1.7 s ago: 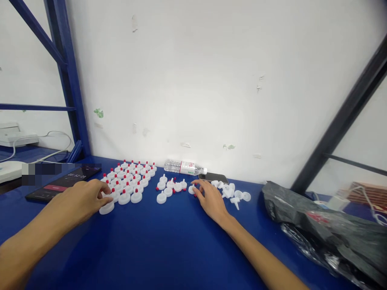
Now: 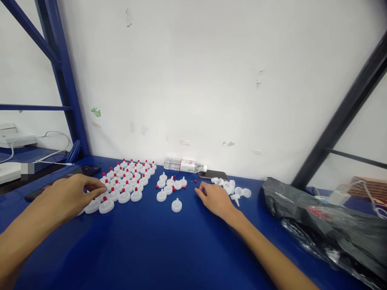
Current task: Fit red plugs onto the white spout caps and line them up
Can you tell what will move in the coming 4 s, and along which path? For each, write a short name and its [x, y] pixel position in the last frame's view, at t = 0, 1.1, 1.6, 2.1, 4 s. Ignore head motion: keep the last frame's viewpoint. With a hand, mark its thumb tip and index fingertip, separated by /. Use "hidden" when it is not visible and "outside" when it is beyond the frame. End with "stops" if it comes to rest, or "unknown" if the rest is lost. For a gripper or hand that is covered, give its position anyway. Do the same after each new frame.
white spout cap: [177, 206] [177, 208] [176, 208] [176, 210] [117, 207]
small red plug: hidden [174, 200] [174, 200] [174, 201] [116, 200]
left hand: [106, 188]/[104, 192] [110, 192]/[105, 200] [108, 194]/[106, 197] [113, 186]/[107, 189] [103, 188]/[105, 191]
right hand: [198, 189]/[202, 195] [173, 198]/[172, 202] [173, 201]/[172, 202] [172, 203]/[171, 205] [190, 189]/[184, 187]

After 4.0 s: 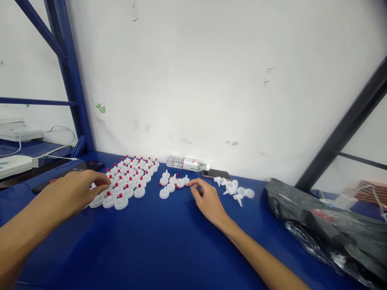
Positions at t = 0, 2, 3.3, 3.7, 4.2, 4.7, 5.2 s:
white spout cap: [180, 184] [180, 184] [183, 209] [169, 216] [172, 213] stops
white spout cap: [186, 181] [189, 188] [195, 190] hidden hidden hidden hidden
small red plug: hidden hidden hidden hidden [182, 193] [177, 201] [178, 202]
left hand: [107, 183]/[109, 186] [117, 183]/[116, 189] [177, 224]/[190, 214] [162, 232]/[176, 221] [159, 238]/[178, 217] [164, 236]/[180, 214] [164, 237]/[183, 214]
right hand: [193, 187]/[187, 185] [197, 185]/[189, 183] [195, 185]/[194, 182] [184, 197]/[182, 199] [183, 194]/[180, 195] [176, 204]/[177, 201] [177, 206]/[175, 204]

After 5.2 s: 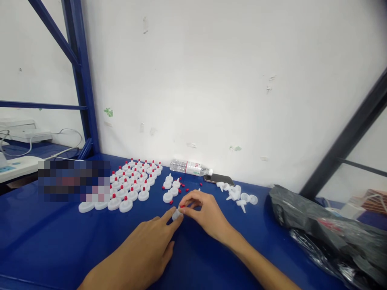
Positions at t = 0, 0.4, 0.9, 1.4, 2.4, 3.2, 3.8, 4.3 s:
white spout cap: [177, 214] [178, 216] [177, 216] [178, 219] [139, 204] stops
white spout cap: hidden [198, 192] [198, 192] [198, 192] [199, 195] [177, 216] [180, 217] [186, 225]
small red plug: [182, 206] [181, 208] [180, 208] [180, 210] hidden [137, 195] stops
small red plug: hidden hidden hidden hidden [187, 190] [187, 190] [185, 196] [184, 201]
left hand: [168, 241]/[186, 218] [169, 244]/[188, 220] [171, 243]/[188, 219] [168, 221]/[178, 222] [139, 194]/[139, 202] [136, 196]/[137, 199] [177, 220]/[182, 212] [172, 225]/[182, 210]
right hand: [181, 210]/[179, 208] [180, 211]/[178, 209] [179, 211]/[175, 205] [177, 214]/[176, 204] [195, 192]/[190, 190] [182, 206]/[181, 210] [189, 195]/[188, 195] [185, 200]/[183, 202]

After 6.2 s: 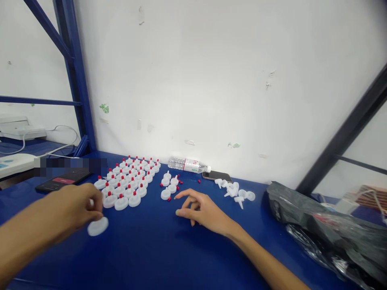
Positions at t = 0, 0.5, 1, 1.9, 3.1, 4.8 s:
white spout cap: [98, 226] [73, 217] [71, 217] stops
white spout cap: [166, 194] [166, 194] [166, 194] [167, 215] [166, 225] [86, 214]
small red plug: [169, 200] hidden hidden [179, 200] [167, 214] hidden
left hand: [97, 213]/[96, 221] [80, 201]/[71, 211] unknown
right hand: [178, 213]/[176, 200] [173, 206]/[169, 192] [173, 203]/[165, 193] [177, 199]/[180, 203] [161, 220]/[166, 205] [177, 198]/[174, 180]

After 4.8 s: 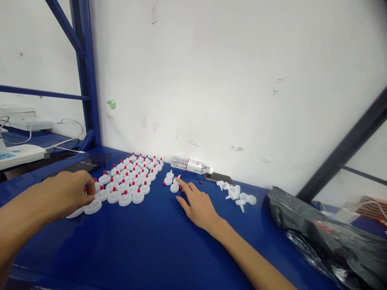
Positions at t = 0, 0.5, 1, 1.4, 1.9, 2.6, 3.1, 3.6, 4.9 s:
white spout cap: [175, 188] [175, 188] [174, 209] [173, 214] stops
left hand: [90, 196]/[91, 199] [123, 185]/[119, 186] [171, 213]/[174, 206] [174, 215]/[173, 212] [175, 214]/[173, 212] [174, 214]/[171, 213] stops
right hand: [180, 198]/[178, 180] [188, 191]/[179, 185] [182, 190]/[181, 189] [185, 194]/[183, 194] [182, 193]/[178, 190] [182, 200]/[180, 199] [177, 201]/[174, 200] [184, 220]/[183, 212] [175, 206]/[167, 206]

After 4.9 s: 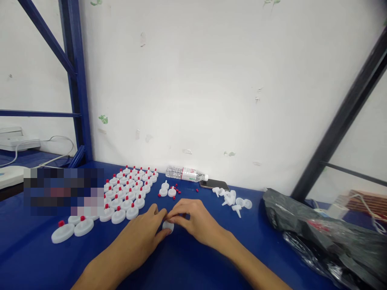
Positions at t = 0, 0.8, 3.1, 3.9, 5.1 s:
white spout cap: [168, 226] [167, 228] [102, 225] stops
white spout cap: [172, 193] [172, 193] [171, 194] [166, 212] [158, 217]
small red plug: [167, 219] [167, 219] hidden [101, 215] hidden
left hand: [167, 227]/[166, 224] [160, 213]/[167, 208] [114, 198]/[110, 204] [156, 214]/[157, 203] [157, 220]/[157, 214]
right hand: [169, 218]/[162, 219] [165, 225]/[167, 205] [173, 192]/[173, 190] [174, 193]/[173, 192] [168, 204]/[170, 205]

